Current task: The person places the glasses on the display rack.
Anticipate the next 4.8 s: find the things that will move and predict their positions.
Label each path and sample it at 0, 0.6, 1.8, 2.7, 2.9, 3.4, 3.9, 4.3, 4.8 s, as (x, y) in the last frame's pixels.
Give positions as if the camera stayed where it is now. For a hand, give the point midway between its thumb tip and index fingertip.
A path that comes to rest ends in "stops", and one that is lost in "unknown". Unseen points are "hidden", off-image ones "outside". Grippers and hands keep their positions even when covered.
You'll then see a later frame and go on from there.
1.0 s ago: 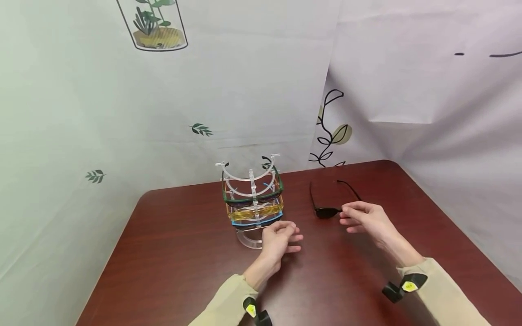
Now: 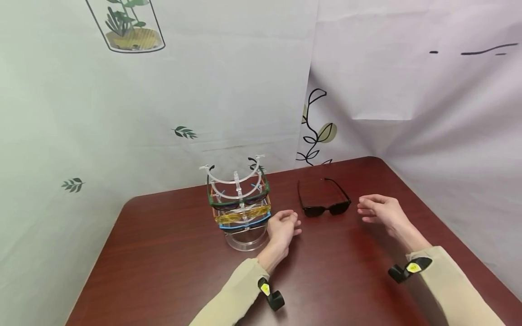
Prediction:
black sunglasses: (326, 208) (326, 208) (327, 207) (326, 209) (327, 208) (329, 209) (334, 211) (336, 211) (339, 209)
left hand: (293, 216) (295, 209) (298, 202) (299, 202) (300, 202) (301, 202) (305, 203) (306, 203) (309, 199)
right hand: (358, 201) (354, 197) (345, 195) (345, 195) (346, 195) (349, 196) (355, 197) (357, 196) (362, 194)

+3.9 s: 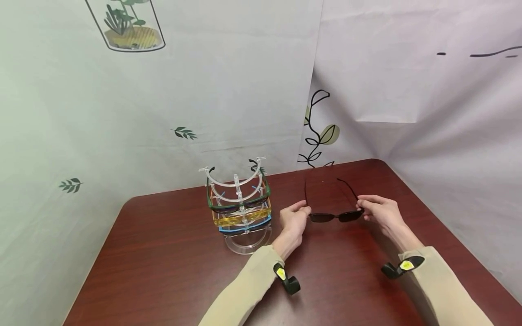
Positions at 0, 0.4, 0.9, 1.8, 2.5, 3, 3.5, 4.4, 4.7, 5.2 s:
black sunglasses: (336, 216) (338, 215) (342, 214) (346, 212) (342, 208) (335, 205) (327, 202) (302, 198) (290, 197) (269, 194)
left hand: (307, 207) (308, 206) (310, 203) (311, 198) (305, 192) (296, 189) (287, 186) (258, 183) (246, 182) (225, 182)
right hand: (358, 201) (360, 200) (365, 198) (370, 193) (367, 188) (362, 183) (353, 181) (329, 175) (317, 172) (295, 168)

